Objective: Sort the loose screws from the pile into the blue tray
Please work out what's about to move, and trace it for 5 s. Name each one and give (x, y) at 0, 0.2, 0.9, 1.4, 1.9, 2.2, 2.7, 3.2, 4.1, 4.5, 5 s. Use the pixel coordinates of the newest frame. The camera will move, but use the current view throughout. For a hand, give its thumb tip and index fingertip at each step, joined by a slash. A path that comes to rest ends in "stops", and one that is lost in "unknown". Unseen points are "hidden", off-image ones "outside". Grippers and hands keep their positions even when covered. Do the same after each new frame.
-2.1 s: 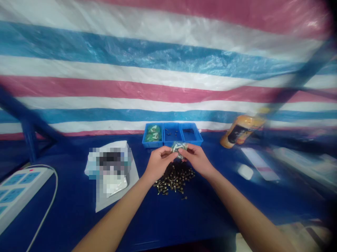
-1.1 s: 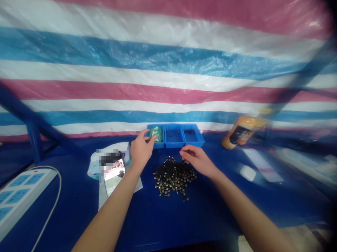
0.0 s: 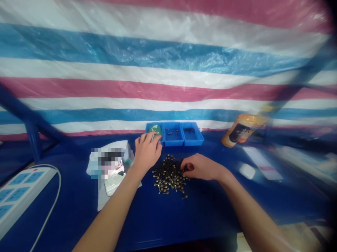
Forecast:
small dark screw: hidden (183, 170) (179, 153) (177, 152) (181, 154) hidden hidden hidden hidden hidden hidden
left hand: (159, 143)/(162, 138) (161, 146)/(165, 143) (180, 158)/(178, 157) (177, 156)/(178, 154) (170, 151)/(171, 153) stops
right hand: (186, 174)/(182, 173) (185, 173)/(183, 175) (181, 149)/(182, 154) (178, 153)/(179, 157) (181, 150)/(187, 159) (183, 146)/(182, 145) (186, 161)/(181, 161) (184, 162)/(183, 161) (183, 161)/(181, 162) (182, 160)/(181, 162) (182, 156)/(180, 157)

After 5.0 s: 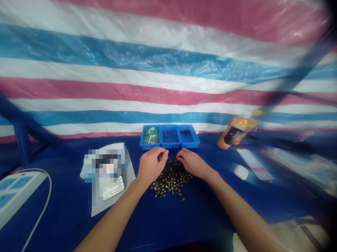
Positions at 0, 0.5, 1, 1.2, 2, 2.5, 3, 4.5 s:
left hand: (167, 152)/(166, 156) (172, 155)/(173, 155) (172, 155)/(173, 156) (171, 154)/(172, 155) (171, 154)/(172, 156) (172, 155)/(170, 159) (175, 160)/(175, 158) (173, 160)/(173, 162)
right hand: (179, 158)/(177, 160) (174, 156)/(173, 155) (177, 152)/(177, 153) (186, 142)/(185, 152) (174, 156)/(172, 156) (173, 159)/(171, 159) (176, 152)/(176, 158) (176, 151)/(179, 159)

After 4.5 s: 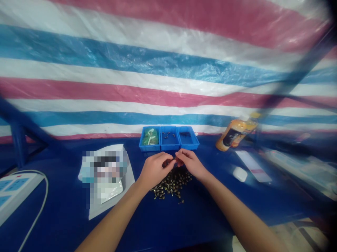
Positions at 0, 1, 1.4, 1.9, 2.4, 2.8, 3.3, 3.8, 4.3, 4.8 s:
small dark screw: hidden hidden hidden (174, 154) (176, 158) (174, 156) (174, 144) hidden hidden hidden
left hand: (173, 162)/(173, 163) (170, 158)/(172, 155) (168, 158)/(171, 156) (168, 157)/(171, 156) (174, 162)/(174, 157) (173, 159)/(173, 160) (162, 154)/(166, 155) (167, 154)/(166, 158) stops
right hand: (176, 152)/(178, 161) (179, 157)/(177, 158) (180, 165)/(177, 166) (180, 158)/(174, 157) (176, 154)/(179, 159) (173, 154)/(176, 162) (176, 150)/(174, 151) (177, 168)/(174, 168) (179, 167)/(176, 168) (178, 164)/(179, 166)

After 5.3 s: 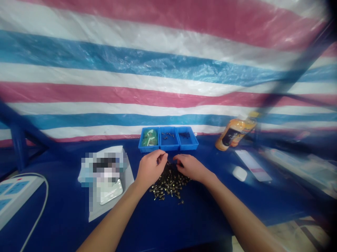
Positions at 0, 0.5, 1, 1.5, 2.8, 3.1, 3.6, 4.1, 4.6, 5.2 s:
left hand: (166, 156)/(166, 159) (169, 159)/(170, 161) (172, 161)/(172, 160) (173, 161)/(173, 161) (173, 161)/(173, 164) (173, 162)/(173, 164) (172, 162)/(173, 165) (173, 162)/(171, 168) (173, 162)/(172, 164) (172, 161)/(173, 158)
right hand: (180, 166)/(175, 163) (182, 156)/(176, 155) (177, 155)/(178, 156) (175, 157)/(177, 159) (176, 156)/(178, 159) (176, 155)/(179, 158) (177, 155)/(181, 159) (176, 157)/(179, 158) (176, 157)/(176, 156) (177, 155)/(178, 155)

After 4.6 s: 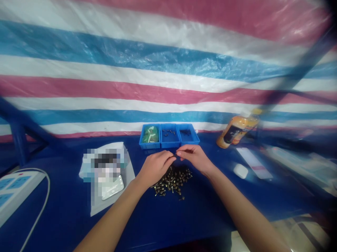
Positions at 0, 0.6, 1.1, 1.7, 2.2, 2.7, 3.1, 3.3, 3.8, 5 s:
left hand: (174, 158)/(173, 160) (174, 158)/(174, 155) (174, 159)/(175, 157) (174, 160)/(175, 159) (173, 158)/(175, 156) (171, 157)/(174, 151) (171, 158)/(176, 155) (172, 158)/(177, 155) (171, 157)/(174, 154) (172, 158)/(175, 157)

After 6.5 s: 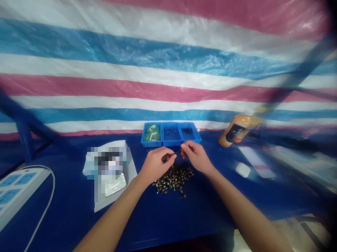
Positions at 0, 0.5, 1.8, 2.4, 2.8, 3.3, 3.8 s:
left hand: (174, 156)/(174, 157) (173, 155)/(173, 156) (169, 151)/(171, 152) (167, 157)/(171, 157) (168, 158)/(171, 159) (171, 160)/(175, 161) (173, 160)/(174, 162)
right hand: (182, 145)/(183, 153) (184, 142)/(183, 141) (185, 142)/(183, 142) (176, 160)/(172, 160) (177, 160)/(175, 162) (176, 159)/(175, 162) (180, 156)/(178, 159)

